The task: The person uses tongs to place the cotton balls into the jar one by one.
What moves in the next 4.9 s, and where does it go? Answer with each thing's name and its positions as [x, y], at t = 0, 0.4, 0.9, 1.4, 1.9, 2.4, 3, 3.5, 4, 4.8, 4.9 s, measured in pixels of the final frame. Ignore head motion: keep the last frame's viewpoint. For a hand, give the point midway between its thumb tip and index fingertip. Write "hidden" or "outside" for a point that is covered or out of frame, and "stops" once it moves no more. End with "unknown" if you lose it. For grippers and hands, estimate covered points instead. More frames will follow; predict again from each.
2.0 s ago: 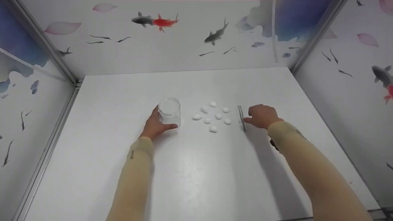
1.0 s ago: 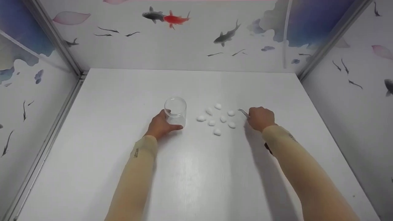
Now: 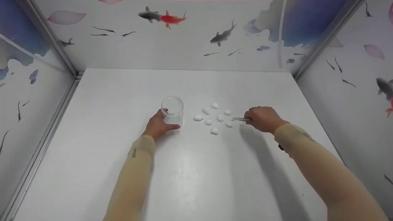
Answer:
metal tweezers: [244, 120] [242, 122] [240, 124] [239, 124] [239, 124] [240, 119] [202, 98] [187, 102] [210, 97] [237, 114] [236, 114]
white cotton ball: [228, 124] [228, 124] [228, 124] [228, 124] [229, 124] [229, 122] [190, 98] [174, 106] hidden hidden hidden
right hand: [249, 123] [247, 125] [246, 127] [244, 126] [244, 126] [245, 121] [209, 99] [193, 103] [215, 100] [243, 116] [242, 116]

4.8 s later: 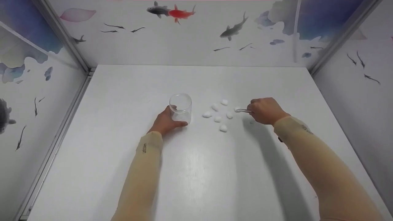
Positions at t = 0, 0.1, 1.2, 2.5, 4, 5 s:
metal tweezers: [247, 111] [246, 112] [242, 113] [239, 116] [195, 97] [235, 96]
white cotton ball: [230, 115] [230, 115] [230, 115] [229, 116] [183, 99] hidden
right hand: [253, 113] [252, 114] [248, 116] [244, 118] [200, 98] [240, 99]

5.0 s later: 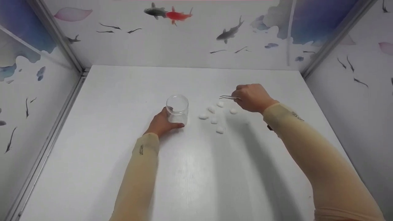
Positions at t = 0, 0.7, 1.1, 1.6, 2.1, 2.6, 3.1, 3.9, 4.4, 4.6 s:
metal tweezers: [232, 98] [244, 109] [243, 111] [242, 112] [243, 109] [230, 103] [199, 95] [195, 99] [227, 97] [232, 99]
white cotton ball: [233, 111] [233, 111] [233, 111] [233, 111] [232, 111] [220, 103] [188, 95] hidden hidden hidden
right hand: [237, 100] [249, 112] [248, 113] [246, 114] [247, 112] [234, 105] [206, 97] [201, 101] [231, 100] [236, 101]

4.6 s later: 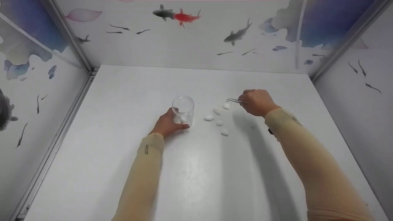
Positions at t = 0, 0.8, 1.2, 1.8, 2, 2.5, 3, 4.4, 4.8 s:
metal tweezers: [238, 101] [239, 104] [237, 106] [234, 108] [235, 106] [238, 106] [232, 101] [202, 100] [217, 101]
right hand: [242, 104] [244, 107] [241, 109] [240, 110] [240, 109] [242, 108] [237, 103] [207, 101] [223, 103]

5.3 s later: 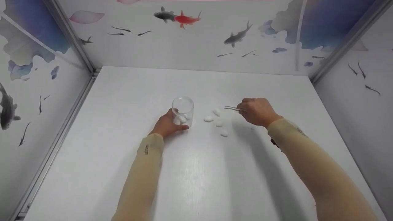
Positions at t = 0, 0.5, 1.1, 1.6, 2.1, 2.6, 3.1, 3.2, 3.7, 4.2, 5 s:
metal tweezers: [236, 109] [237, 112] [231, 110] [228, 110] [224, 111] [231, 108] [223, 101] [218, 98] [200, 100] [198, 104] [220, 105]
white cotton ball: [217, 112] [217, 112] [217, 112] [217, 112] [216, 113] [221, 110] [212, 102] [208, 100] [189, 102] [187, 107] hidden
right hand: [241, 111] [242, 114] [235, 112] [231, 113] [229, 113] [236, 110] [228, 103] [224, 101] [205, 101] [204, 105] [224, 108]

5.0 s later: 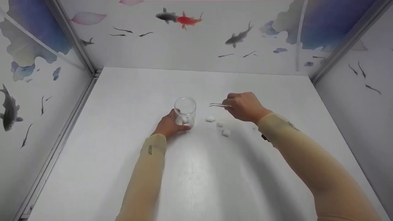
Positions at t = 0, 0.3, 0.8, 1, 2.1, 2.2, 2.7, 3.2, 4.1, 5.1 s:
metal tweezers: [222, 105] [235, 118] [240, 132] [239, 133] [236, 131] [236, 129] [228, 114] [202, 100] [202, 101] [227, 113]
white cotton ball: [225, 133] [225, 133] [225, 133] [225, 133] [226, 132] [226, 131] [219, 114] [192, 100] hidden hidden
right hand: [227, 108] [241, 121] [245, 134] [244, 134] [241, 133] [241, 131] [234, 115] [208, 102] [207, 103] [231, 116]

